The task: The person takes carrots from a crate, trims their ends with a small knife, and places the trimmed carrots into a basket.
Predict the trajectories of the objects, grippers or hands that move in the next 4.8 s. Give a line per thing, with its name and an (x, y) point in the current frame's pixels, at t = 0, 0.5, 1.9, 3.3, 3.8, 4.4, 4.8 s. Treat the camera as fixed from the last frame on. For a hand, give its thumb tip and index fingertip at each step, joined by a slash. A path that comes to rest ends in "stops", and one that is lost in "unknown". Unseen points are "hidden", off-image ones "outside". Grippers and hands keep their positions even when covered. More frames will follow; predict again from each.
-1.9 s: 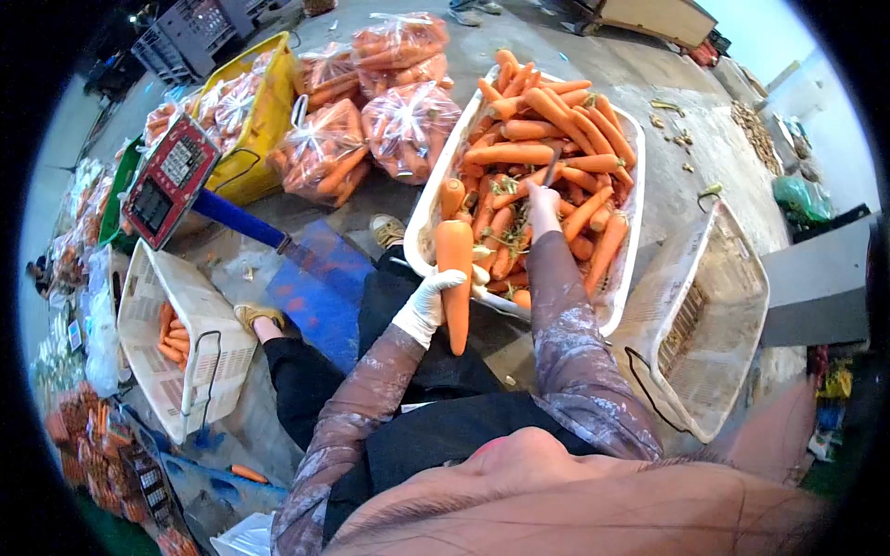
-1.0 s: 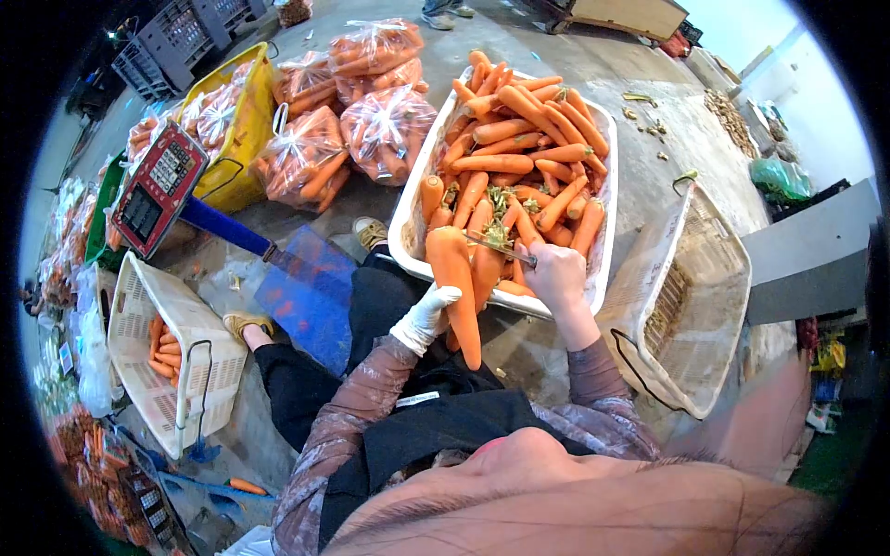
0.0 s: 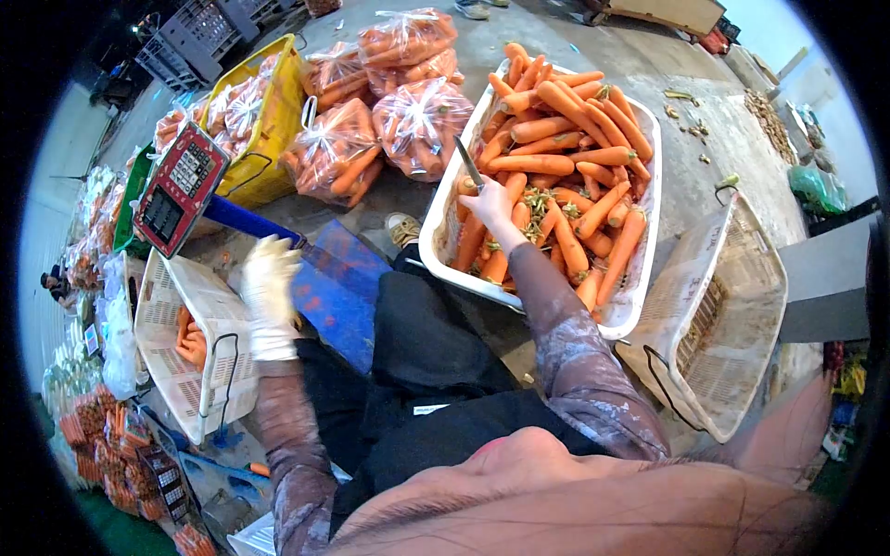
small knife: (469, 164) (490, 187) (531, 315) (497, 279) (520, 266) (527, 250) (540, 255)
smooth orange carrot: (466, 195) (435, 224) (392, 279) (437, 293) (435, 282) (447, 290) (460, 292)
slender orange carrot: (506, 195) (500, 206) (447, 252) (477, 285) (476, 273) (484, 284) (498, 272)
left hand: (283, 260)/(274, 240) (460, 231)/(464, 217) (417, 251)/(452, 227) (443, 268)/(481, 263) (446, 260)/(472, 245) (459, 276)/(478, 257) (471, 286)/(493, 273)
right hand: (458, 197)/(470, 178) (491, 206)/(515, 213) (502, 335)/(484, 337) (524, 269)/(531, 278) (523, 271)/(526, 276) (549, 250)/(557, 259) (547, 255)/(552, 257)

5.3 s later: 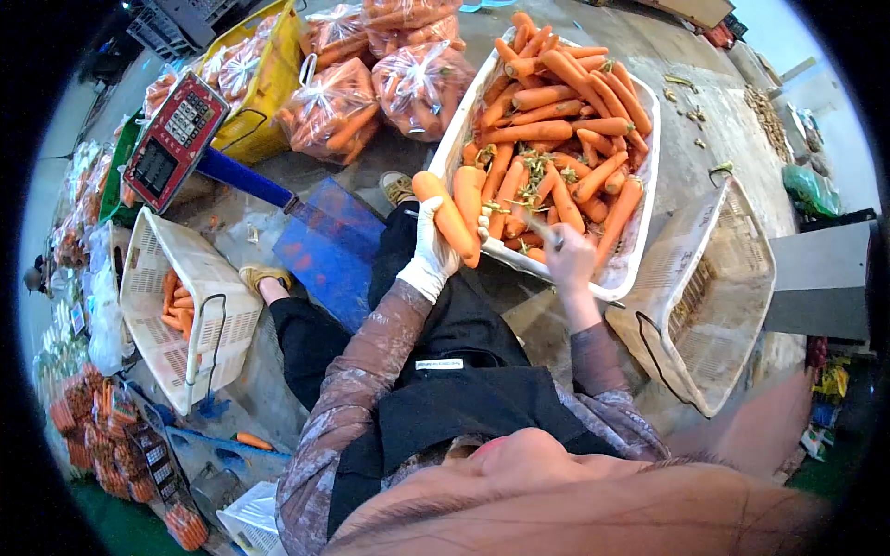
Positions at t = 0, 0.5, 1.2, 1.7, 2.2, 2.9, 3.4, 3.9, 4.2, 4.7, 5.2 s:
small knife: (538, 227) (485, 252) (556, 219) (553, 131) (560, 137) (513, 217) (522, 212) (569, 213) (548, 210) (530, 203) (563, 209)
smooth orange carrot: (445, 217) (455, 225) (388, 233) (182, 305) hidden hidden hidden hidden hidden hidden hidden
slender orange carrot: (469, 208) (468, 215) (420, 231) hidden hidden hidden hidden hidden hidden hidden hidden
long thick carrot: (527, 132) (527, 132) (527, 132) (527, 130) (531, 160) (462, 196) (468, 189) (493, 201) (477, 192) (476, 187) (478, 206)
left hand: (435, 199)/(474, 199) (438, 207)/(477, 209) (377, 238)/(428, 217) (186, 244)/(204, 225) (434, 168)/(463, 172) (421, 177)/(438, 173) (446, 197)/(439, 163) (461, 201)/(466, 177) (445, 185)/(454, 183) (455, 188)/(455, 179) (467, 194)/(445, 180)
right hand: (548, 229)/(553, 234) (513, 231)/(518, 236) (544, 226)/(551, 233) (530, 127)/(533, 137) (540, 151)/(546, 168) (511, 229)/(516, 233) (509, 220)/(506, 223) (546, 210)/(543, 203) (545, 217)/(545, 212) (537, 220)/(538, 215) (536, 230)/(522, 223)

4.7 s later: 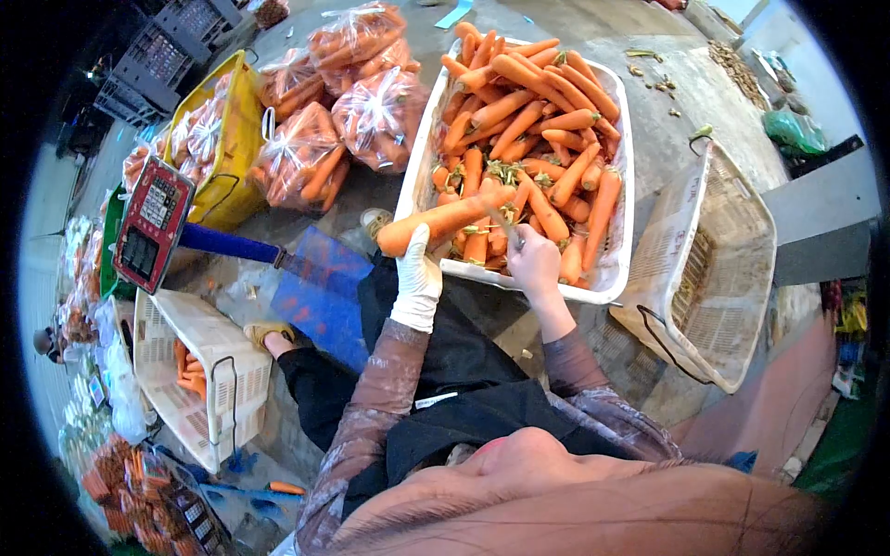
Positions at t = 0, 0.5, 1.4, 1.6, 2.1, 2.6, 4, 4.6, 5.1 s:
small knife: (502, 222) (535, 223) (484, 244) (497, 250) (523, 263) (455, 317) (513, 213) (470, 237) (484, 232)
long thick carrot: (442, 220) (448, 238) (471, 257) (481, 257) (430, 257) (425, 255) (430, 241) stops
left hand: (421, 226)/(421, 214) (436, 228)/(414, 216) (492, 271)/(478, 233) (500, 287)/(498, 246) (408, 227)/(449, 226) (407, 228)/(449, 223) (435, 256)/(421, 220) (450, 256)/(428, 224) (451, 256)/(428, 221)
right hand: (512, 238)/(513, 233) (512, 251)/(498, 245) (513, 240)/(517, 239) (545, 235)/(549, 233) (523, 264)/(529, 263) (478, 309)/(478, 304) (504, 216)/(508, 219) (503, 250)/(506, 248) (507, 244)/(513, 245)

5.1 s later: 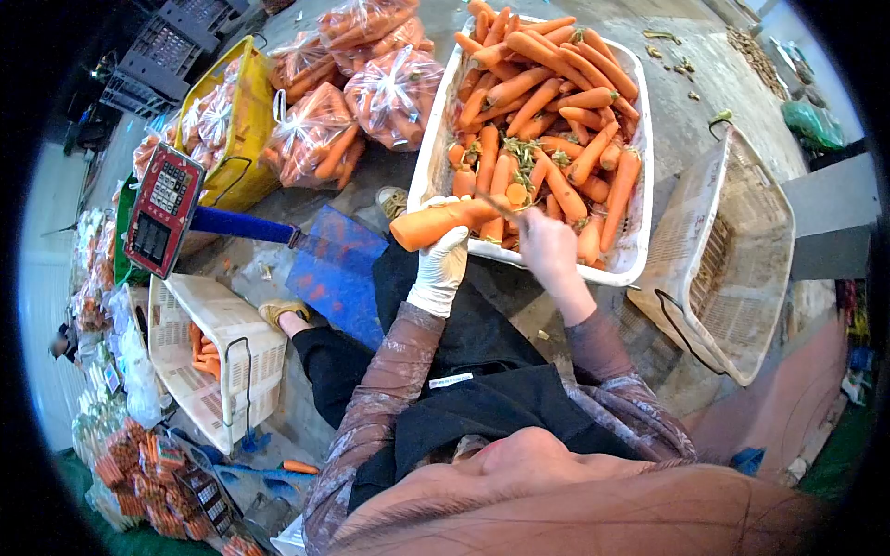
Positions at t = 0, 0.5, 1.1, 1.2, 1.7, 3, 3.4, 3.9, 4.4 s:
small knife: (501, 210) (483, 206) (498, 190) (516, 173) (475, 246) (481, 243) (489, 216) (548, 192) (519, 212)
long thick carrot: (446, 220) (448, 223) (472, 233) stops
left hand: (466, 233)/(442, 198) (472, 236)/(444, 201) (460, 225)/(468, 205) (451, 218)/(468, 204) (441, 208)/(475, 210) (448, 218)/(483, 226) (449, 214)/(487, 227) (454, 217)/(489, 226) (452, 218)/(475, 220)
right hand: (524, 223)/(530, 223) (519, 221)/(525, 223) (487, 215)/(490, 220) (496, 202)/(496, 210) (505, 237)/(514, 241) (507, 243)/(511, 241) (519, 227)/(528, 230) (542, 204)/(550, 213) (527, 222)/(532, 225)

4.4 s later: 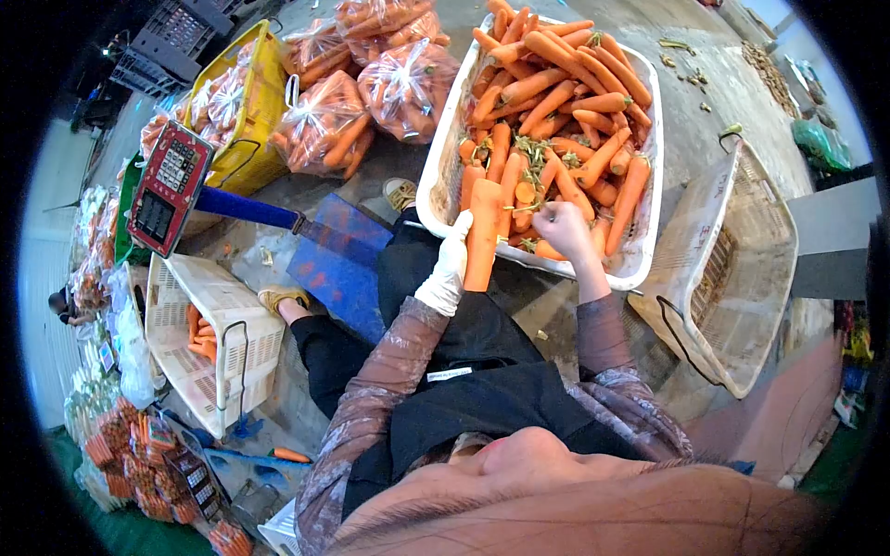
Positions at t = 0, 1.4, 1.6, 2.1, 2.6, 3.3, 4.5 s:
small knife: (528, 210) (568, 169) (519, 183) (594, 150) (587, 169) (508, 219) (567, 212)
long thick carrot: (481, 235) (494, 240) (491, 239) (181, 314) hidden hidden hidden
tapered orange carrot: (602, 156) (602, 156) (602, 156) (610, 151) (560, 222) (510, 239) (487, 241)
left hand: (462, 212)/(484, 215) (491, 224)/(485, 213) (478, 216)/(494, 219) (191, 291)/(195, 271) (526, 241)/(525, 195) (521, 246)/(509, 220) (471, 213)/(501, 220)
right hand: (536, 220)/(540, 224) (543, 191)/(552, 207) (516, 204)/(523, 214) (579, 162)/(588, 179) (583, 203)/(578, 194) (540, 228)/(545, 229) (561, 229)/(567, 232)

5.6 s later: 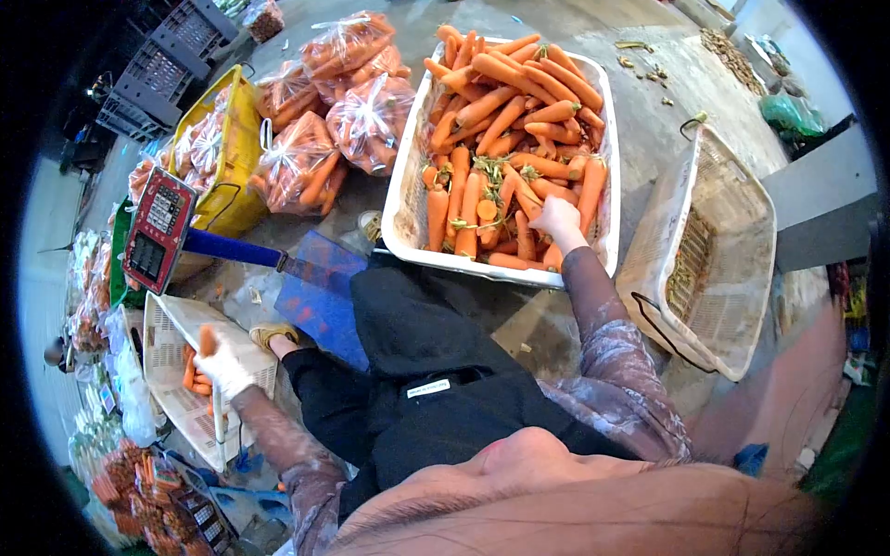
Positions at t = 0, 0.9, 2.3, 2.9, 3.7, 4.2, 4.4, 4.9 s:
small knife: hidden (546, 199) (497, 235) (498, 201) (506, 155) (506, 262) (525, 241) (524, 206)
stout orange carrot: (531, 204) (475, 227) (465, 235) (476, 234) (171, 358) hidden hidden hidden
thick orange carrot: hidden hidden hidden hidden hidden (500, 204) (475, 235) (437, 242)
left hand: (215, 335)/(212, 333) (483, 251)/(480, 240) (477, 258)/(468, 245) (475, 266)/(464, 245) (176, 354)/(183, 336) (469, 212)/(505, 223) (486, 243)/(493, 230) (451, 255)/(451, 238)
right hand: (531, 220)/(547, 211) (538, 202)/(544, 197) (488, 240)/(488, 243) (520, 218)/(530, 223) (501, 180)/(511, 184) (494, 255)/(495, 243) (526, 255)/(533, 255) (510, 222)/(523, 226)

